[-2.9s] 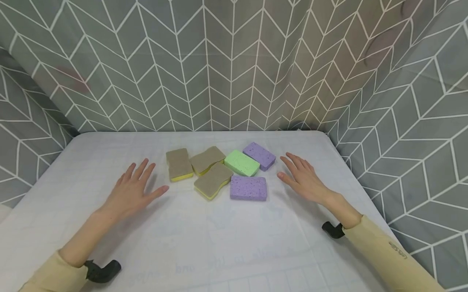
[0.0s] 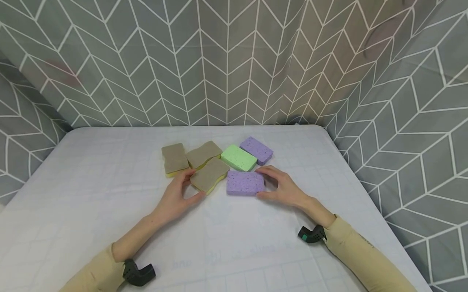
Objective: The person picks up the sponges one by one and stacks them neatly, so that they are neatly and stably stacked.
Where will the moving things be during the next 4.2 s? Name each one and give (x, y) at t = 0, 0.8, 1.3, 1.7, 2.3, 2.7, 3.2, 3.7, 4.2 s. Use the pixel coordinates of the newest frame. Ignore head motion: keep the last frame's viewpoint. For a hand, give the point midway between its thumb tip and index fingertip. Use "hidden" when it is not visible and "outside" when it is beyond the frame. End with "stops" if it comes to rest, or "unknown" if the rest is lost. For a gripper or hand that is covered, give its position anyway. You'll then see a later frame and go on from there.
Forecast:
purple sponge: (245, 183) (235, 193) (233, 197) (233, 201) (233, 205) (232, 203) (231, 199) stops
left hand: (197, 183) (208, 197) (212, 201) (213, 205) (214, 209) (213, 207) (211, 202) stops
right hand: (255, 184) (246, 193) (243, 197) (242, 201) (242, 205) (241, 204) (241, 200) stops

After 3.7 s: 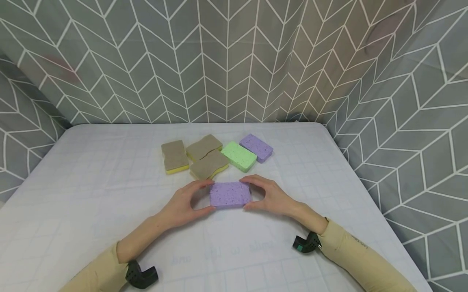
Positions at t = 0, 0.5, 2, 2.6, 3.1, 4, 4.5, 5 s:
right hand: (241, 196) (241, 196) (251, 163) (249, 162) (250, 162) (252, 161) (252, 160) (259, 162)

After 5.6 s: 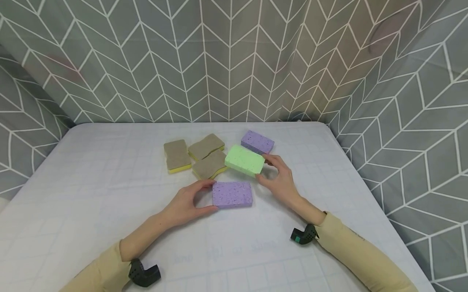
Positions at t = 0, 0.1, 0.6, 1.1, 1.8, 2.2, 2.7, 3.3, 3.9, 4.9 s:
purple sponge: (233, 195) (233, 195) (233, 195) (233, 196) (232, 200) (233, 203) stops
green sponge: (244, 161) (243, 162) (239, 170) (236, 175) (234, 183) (233, 185) (232, 189) stops
right hand: (258, 166) (257, 168) (254, 174) (252, 177) (249, 183) (249, 185) stops

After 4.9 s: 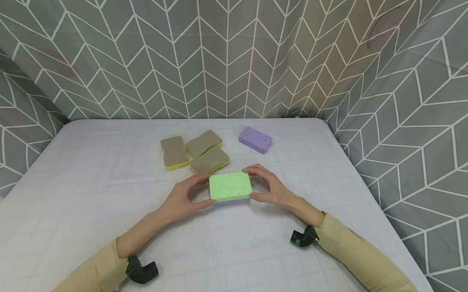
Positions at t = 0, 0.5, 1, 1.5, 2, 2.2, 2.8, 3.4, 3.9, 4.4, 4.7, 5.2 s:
purple sponge: (255, 140) (255, 140) (255, 140) (255, 140) (255, 140) (255, 140) (256, 139) (255, 139) (255, 140) (254, 142) (254, 142) (247, 149)
right hand: (245, 184) (247, 179) (252, 168) (260, 156) (267, 144) (269, 141) (267, 143) (266, 144) (266, 145) (264, 145) (264, 145) (259, 153)

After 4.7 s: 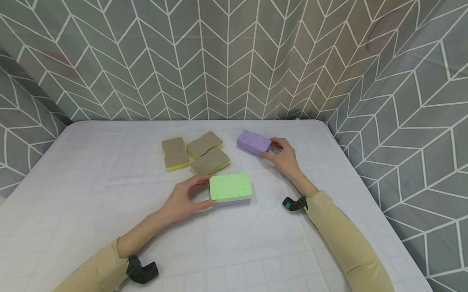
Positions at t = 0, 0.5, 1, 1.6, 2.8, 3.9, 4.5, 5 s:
green sponge: (231, 187) (231, 188) (230, 187) (230, 189) (231, 198) stops
purple sponge: (254, 143) (247, 150) (246, 153) (236, 164) (230, 181) stops
right hand: (264, 146) (259, 154) (259, 157) (251, 166) (244, 179) (242, 182) (242, 180) (247, 165)

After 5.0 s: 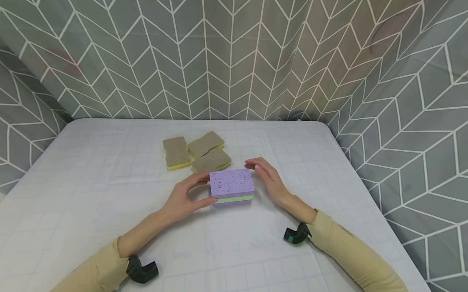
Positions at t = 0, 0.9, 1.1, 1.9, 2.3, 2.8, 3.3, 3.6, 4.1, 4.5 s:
yellow and gray scouring sponge: (211, 161) (211, 161) (211, 161) (210, 161) (210, 162) (212, 162) (227, 161) (233, 161) (237, 159) (240, 158)
right hand: (249, 165) (230, 157) (226, 157) (221, 158) (220, 159) (222, 160) (237, 160) (245, 162) (250, 160) (253, 159)

